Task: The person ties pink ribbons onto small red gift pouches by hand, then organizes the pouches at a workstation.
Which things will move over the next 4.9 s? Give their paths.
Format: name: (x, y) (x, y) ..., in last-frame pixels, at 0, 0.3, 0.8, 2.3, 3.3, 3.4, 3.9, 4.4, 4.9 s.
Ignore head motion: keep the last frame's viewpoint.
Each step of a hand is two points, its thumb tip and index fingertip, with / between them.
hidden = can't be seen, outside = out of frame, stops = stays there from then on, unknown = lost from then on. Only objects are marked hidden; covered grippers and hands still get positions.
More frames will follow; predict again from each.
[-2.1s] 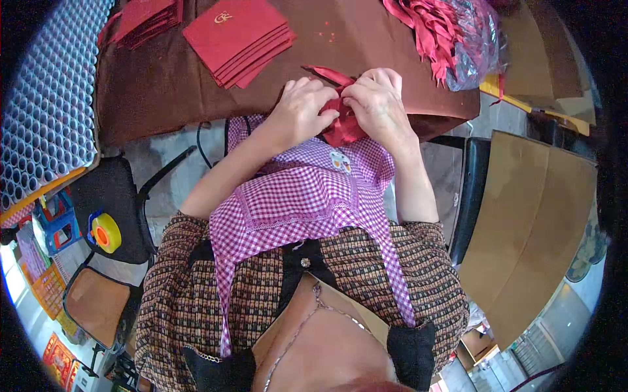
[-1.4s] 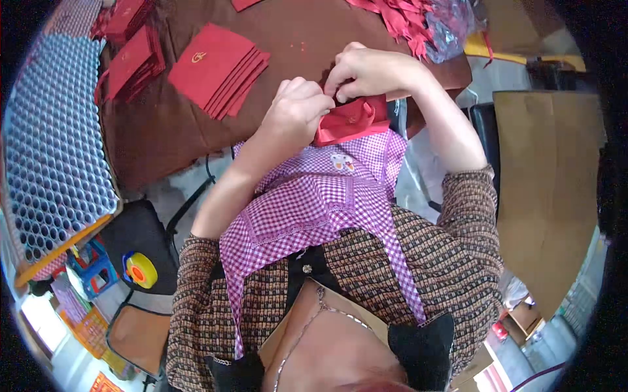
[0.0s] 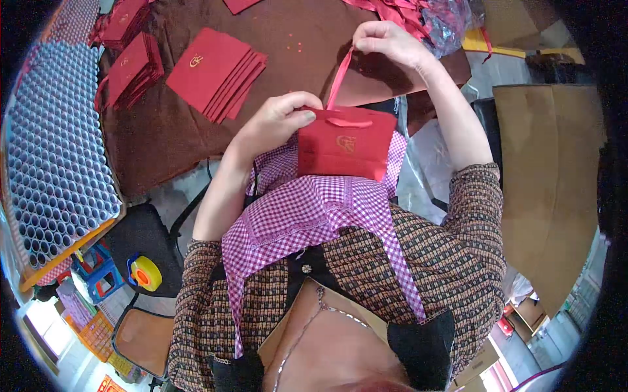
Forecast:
red gift pouch with gold logo: (345, 143) (342, 110) (350, 120) (337, 133) (321, 124) (318, 117) (329, 87) (322, 86) (314, 91)
pink satin ribbon: (339, 83) (332, 97) (337, 87) (316, 88) (321, 57) (321, 51) (304, 48) (290, 46) (279, 51)
left hand: (312, 118)/(319, 112) (295, 105)/(300, 97) (303, 125)/(316, 117) (308, 113)/(315, 103) (281, 85)/(309, 80) (285, 85)/(309, 76) (288, 62)/(297, 60) (294, 83)/(292, 63) (287, 88)/(285, 76)
right hand: (356, 46)/(358, 49) (359, 52)/(368, 72) (339, 82)/(332, 88) (318, 86)/(300, 78) (321, 35)/(312, 42) (328, 32)/(317, 37) outside outside (352, 22)/(352, 19)

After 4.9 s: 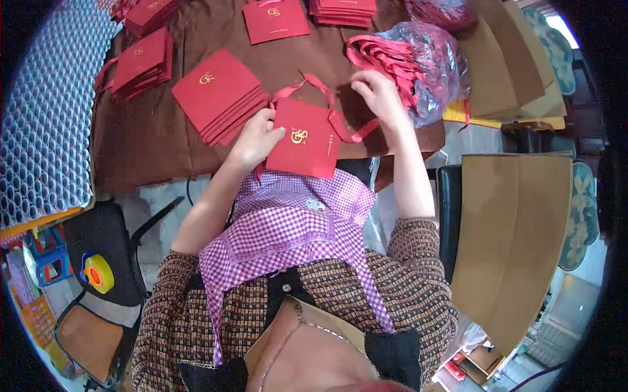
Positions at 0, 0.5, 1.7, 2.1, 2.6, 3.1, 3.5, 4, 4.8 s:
red gift pouch with gold logo: (304, 138) (304, 138) (303, 147) (300, 153) (302, 152) (306, 154) (309, 160) (314, 162) (320, 157)
pink satin ribbon: (284, 94) (279, 98) (283, 103) (282, 106) (282, 105) (286, 99) (296, 118) (301, 121) (307, 118)
pink satin ribbon: (341, 127) (345, 121) (362, 151) (362, 152) (366, 150) (372, 145) (338, 146) (336, 146) (344, 152)
left hand: (282, 130)/(282, 118) (281, 134)/(281, 117) (289, 129)/(285, 115) (289, 134)/(288, 117) (286, 129)/(289, 115) (287, 125)/(288, 119) (269, 121)/(271, 117) (263, 136)/(261, 119) (286, 150)/(279, 145)
right hand: (354, 84)/(355, 80) (331, 63)/(334, 61) (301, 119)/(303, 117) (301, 121)/(302, 119) (299, 122)/(299, 108) (301, 117)/(292, 111) (320, 115)/(314, 112) (324, 118)/(319, 112) (374, 136)/(384, 145)

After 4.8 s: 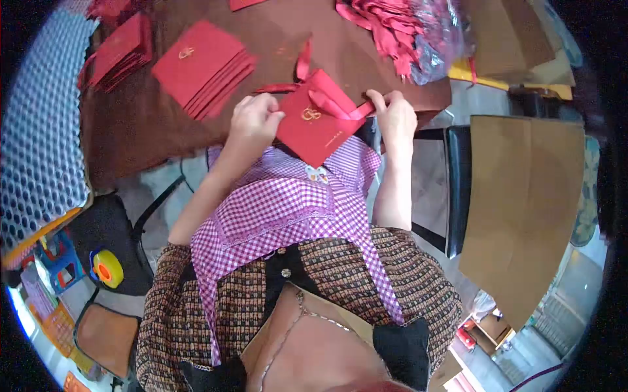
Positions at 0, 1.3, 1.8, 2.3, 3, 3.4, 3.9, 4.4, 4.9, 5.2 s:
red gift pouch with gold logo: (317, 119) (317, 111) (319, 110) (325, 109) (316, 129) (320, 132) (328, 138) (333, 141) stops
pink satin ribbon: (298, 78) (296, 75) (296, 77) (297, 79) (306, 81) (308, 83) (336, 60) (344, 63) (346, 63) (350, 70)
pink satin ribbon: (343, 112) (315, 88) (316, 89) (318, 91) (306, 130) (315, 135) (328, 142) (333, 145) stops
left hand: (279, 115)/(271, 110) (276, 108)/(281, 99) (278, 111)/(283, 100) (280, 111)/(285, 102) (294, 111)/(297, 100) (300, 121)/(297, 108) (301, 127)/(305, 116) (305, 132)/(311, 125) (303, 128)/(303, 117) (304, 133)/(307, 127)
right hand: (375, 93)/(387, 103) (297, 113)/(298, 107) (296, 112)/(298, 106) (290, 115)/(292, 113) (314, 99)/(310, 93) (315, 102)/(315, 98) (319, 106)/(315, 108) (321, 129)/(313, 124) (321, 122)/(315, 121) (325, 106)/(330, 104)

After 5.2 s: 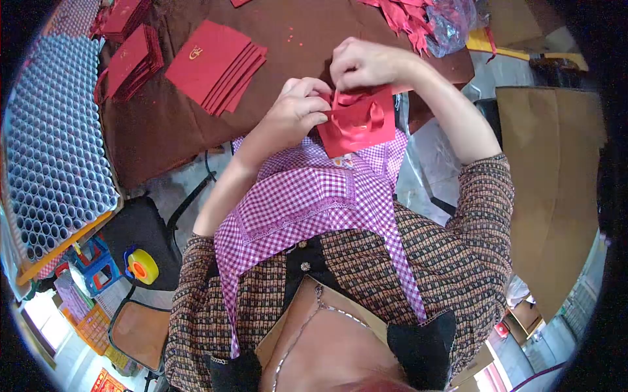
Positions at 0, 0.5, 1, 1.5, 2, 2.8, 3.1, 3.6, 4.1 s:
red gift pouch with gold logo: (356, 122) (358, 115) (360, 98) (351, 88) (344, 84) (327, 100) (353, 134) (331, 122) (308, 98)
pink satin ribbon: (360, 46) (371, 55) (334, 82) (327, 68) (316, 49) (296, 53) (357, 79) (332, 47) (273, 45)
pink satin ribbon: (353, 128) (348, 79) (357, 80) (353, 82) (345, 61) (339, 66) (378, 119) (342, 89) (307, 52)
left hand: (323, 117)/(326, 110) (321, 117)/(324, 108) (328, 110)/(328, 101) (316, 103)/(319, 92) (310, 85)/(301, 58) (305, 102)/(315, 93) (331, 129)/(340, 122) (315, 112)/(328, 103) (306, 93)/(319, 85)
right hand: (341, 88)/(346, 85) (365, 36)/(368, 42) (376, 86)/(378, 81) (362, 61)/(359, 62) (389, 44)/(384, 40) (399, 64)/(389, 86) (404, 69)/(338, 74) (349, 29)/(340, 28) (379, 40)/(361, 59)

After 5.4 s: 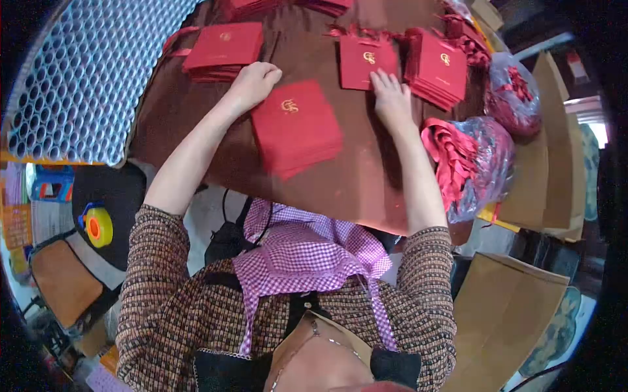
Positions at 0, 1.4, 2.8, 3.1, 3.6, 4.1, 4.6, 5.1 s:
red gift pouch with gold logo: (368, 64) (388, 85) (388, 85) hidden hidden hidden hidden hidden
red gift pouch with gold logo: (293, 116) (367, 162) (354, 209) (345, 217) stops
pink satin ribbon: (363, 32) (386, 58) hidden hidden hidden hidden hidden hidden
pink satin ribbon: (370, 42) (391, 67) hidden hidden hidden hidden hidden hidden
pink satin ribbon: hidden hidden (422, 207) (411, 209) stops
left hand: (280, 74)/(275, 71) (339, 128)/(339, 123) (338, 191)/(343, 178) (344, 192)/(345, 181) (343, 191)/(347, 182) (343, 194)/(348, 184) stops
right hand: (382, 93)/(375, 73) (434, 154)/(438, 150) (381, 194)/(382, 189) (365, 198)/(369, 193) (365, 204)/(368, 201) (361, 204)/(365, 201) (363, 204)/(368, 202) (361, 199)/(367, 199)

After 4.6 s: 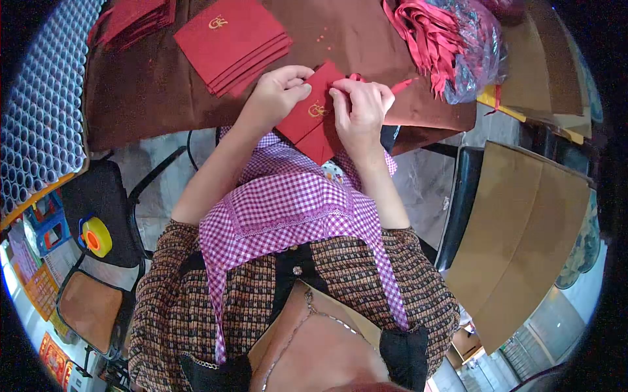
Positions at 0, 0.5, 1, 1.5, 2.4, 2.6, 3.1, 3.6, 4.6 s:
red gift pouch with gold logo: (316, 116) (314, 115) (310, 117) (308, 118) (310, 119) (311, 119) (308, 125) (322, 127) (337, 124)
pink satin ribbon: (395, 88) (394, 88) (390, 89) (383, 89) (383, 95) (387, 97) (385, 106) (339, 97) (339, 83)
left hand: (308, 89)/(312, 76) (310, 90)/(312, 78) (310, 92)/(312, 78) (306, 91)/(309, 77) (306, 92)/(309, 77) (307, 91)/(310, 76) (306, 95)/(318, 85) (313, 94)/(317, 88) (280, 87)/(271, 56)
right hand: (335, 91)/(339, 86) (331, 86)/(338, 84) (323, 87)/(330, 89) (322, 89)/(329, 92) (322, 85)/(326, 75) (324, 91)/(328, 80) (324, 94)/(329, 92) (344, 83)/(335, 74) (362, 82)/(362, 78)

